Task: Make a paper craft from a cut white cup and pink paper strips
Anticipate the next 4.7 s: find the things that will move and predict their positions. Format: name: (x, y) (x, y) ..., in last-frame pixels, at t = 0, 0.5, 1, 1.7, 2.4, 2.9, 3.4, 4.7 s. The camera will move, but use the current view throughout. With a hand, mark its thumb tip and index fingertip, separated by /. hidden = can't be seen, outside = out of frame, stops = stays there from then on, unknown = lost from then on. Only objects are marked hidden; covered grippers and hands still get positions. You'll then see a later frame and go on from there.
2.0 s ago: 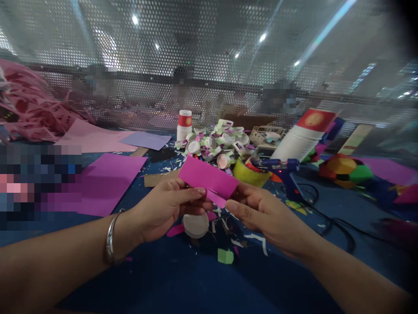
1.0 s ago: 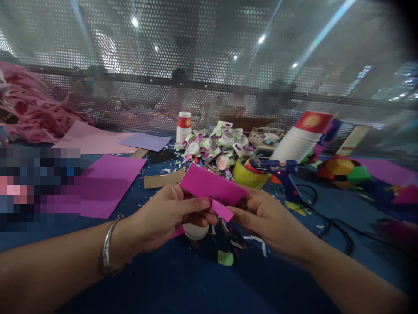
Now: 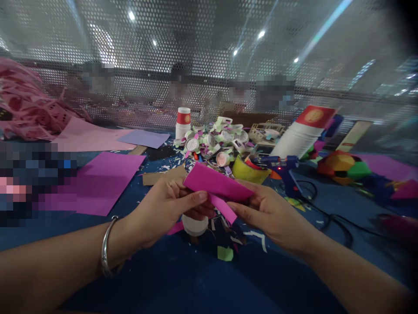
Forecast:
pink paper rectangle: (217, 183) (220, 185) (225, 184) (226, 184) (230, 186) (233, 190) (233, 188) (200, 169)
narrow pink paper strip: (223, 208) (225, 210) (226, 209) (230, 210) (235, 215) (237, 223) (235, 219) hidden
left hand: (213, 193)/(216, 201) (214, 196)/(216, 204) (211, 191)/(211, 196) (211, 190)/(214, 197) (215, 193)/(216, 204) (217, 196)/(219, 204) (215, 194)/(217, 203) (193, 166)/(188, 173)
right hand: (224, 209)/(211, 187) (222, 208)/(211, 191) (225, 205)/(236, 223) (227, 201)/(213, 193) (227, 203)/(219, 194) (228, 206)/(224, 199) (228, 205)/(223, 199) (242, 185)/(241, 191)

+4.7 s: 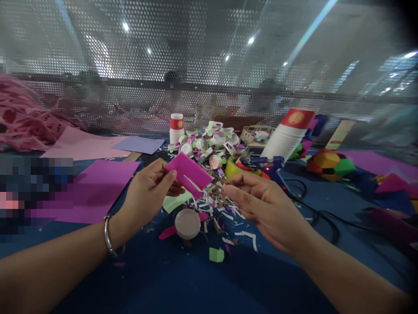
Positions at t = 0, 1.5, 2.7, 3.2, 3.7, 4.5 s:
pink paper rectangle: (189, 174) (215, 203) stops
narrow pink paper strip: hidden (227, 222) (192, 190) (196, 191) (190, 228) (205, 215)
small metal snips: (222, 183) hidden (215, 185) (218, 190) (221, 207) (213, 192)
left hand: (183, 171)/(178, 178) (208, 197)/(208, 212) (194, 184)/(190, 187) (196, 189)/(190, 186) (208, 209)/(198, 228) (208, 201)/(199, 209)
right hand: (226, 187)/(228, 192) (210, 197)/(211, 207) (215, 190)/(217, 199) (210, 201)/(212, 199) (209, 216)/(216, 215) (213, 194)/(217, 206)

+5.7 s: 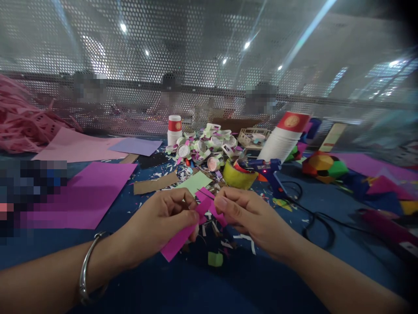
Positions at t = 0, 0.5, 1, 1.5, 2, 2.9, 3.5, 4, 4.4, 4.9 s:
narrow pink paper strip: (185, 231) (183, 228) (181, 228) (191, 228) (198, 235) (204, 229) (221, 243) (219, 224) (219, 225) (221, 229)
small metal snips: (212, 197) (212, 198) (212, 200) (215, 194) (217, 197) (217, 198) (214, 206) (209, 207) stops
left hand: (207, 211)/(198, 217) (202, 212)/(193, 217) (199, 213)/(191, 218) (204, 211)/(196, 213) (212, 218)/(201, 223) (206, 204)/(199, 207) (215, 220)/(205, 223) (206, 210)/(199, 215) stops
right hand: (214, 196)/(229, 215) (214, 199)/(228, 217) (212, 203)/(227, 219) (212, 202)/(218, 207) (206, 211)/(212, 212) (208, 203)/(213, 207) (207, 215)/(214, 218) (207, 211)/(216, 220) (208, 213)/(220, 225) (209, 213)/(221, 228)

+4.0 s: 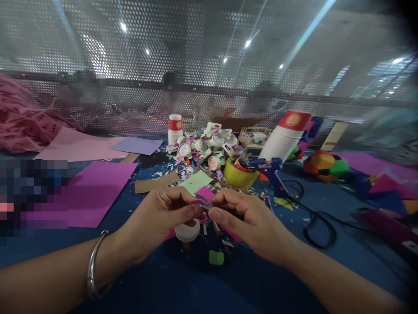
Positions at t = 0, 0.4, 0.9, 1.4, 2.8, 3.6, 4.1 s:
narrow pink paper strip: (219, 222) (220, 223) (222, 227) (222, 224) (197, 193) (191, 193) (188, 188)
small metal snips: (210, 205) (210, 205) (211, 207) (211, 207) (218, 192) (221, 192) (216, 194)
left hand: (207, 208)/(200, 213) (206, 209)/(201, 213) (206, 208)/(200, 214) (208, 208)/(199, 215) (193, 187)/(188, 191) (197, 191)/(194, 194) (190, 183)/(191, 188)
right hand: (208, 209)/(216, 218) (209, 211)/(220, 223) (210, 211)/(221, 226) (211, 209)/(226, 227) (217, 191)/(224, 206) (210, 201)/(213, 204) (213, 192)/(216, 212)

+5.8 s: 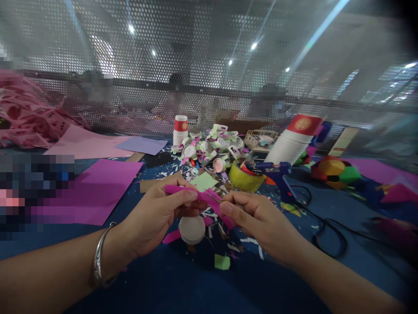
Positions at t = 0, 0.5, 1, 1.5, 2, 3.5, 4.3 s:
small metal snips: (217, 201) (218, 200) hidden hidden hidden (231, 201) (230, 190)
left hand: (202, 191)/(199, 196) (201, 191)/(195, 194) (201, 190)/(196, 194) (205, 203)/(197, 192) (202, 205)/(199, 194) (195, 189)/(191, 184) (194, 187)/(199, 180)
right hand: (219, 203)/(231, 221) (220, 202)/(232, 221) (224, 197)/(236, 219) (226, 197)/(233, 216) (223, 203)/(236, 221) (226, 207)/(229, 200) (227, 200)/(229, 188)

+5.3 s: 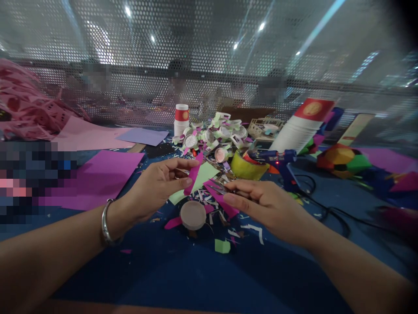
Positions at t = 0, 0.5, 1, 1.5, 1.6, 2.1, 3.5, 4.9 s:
narrow pink paper strip: (193, 174) (202, 180) (202, 179) (210, 188) (210, 188) (211, 189) (157, 219) (157, 219)
small metal snips: (223, 188) (219, 189) (218, 189) (219, 194) (219, 194) (219, 197) (229, 208) (232, 206)
brown cardboard strip: (147, 174) (147, 174) (147, 174) (147, 174) (147, 174) (147, 174) (163, 162) (168, 168)
left hand: (197, 179)/(200, 165) (202, 187)/(208, 169) (201, 188)/(208, 168) (207, 199)/(217, 176) (207, 200)/(216, 178) (209, 200)/(218, 181) (166, 169)/(165, 159) (229, 239)/(239, 243)
right hand: (225, 195)/(219, 196) (222, 195)/(219, 203) (223, 194)/(221, 206) (220, 198)/(233, 215) (220, 198)/(233, 214) (221, 197)/(229, 216) (226, 215)/(224, 202) (233, 213)/(228, 202)

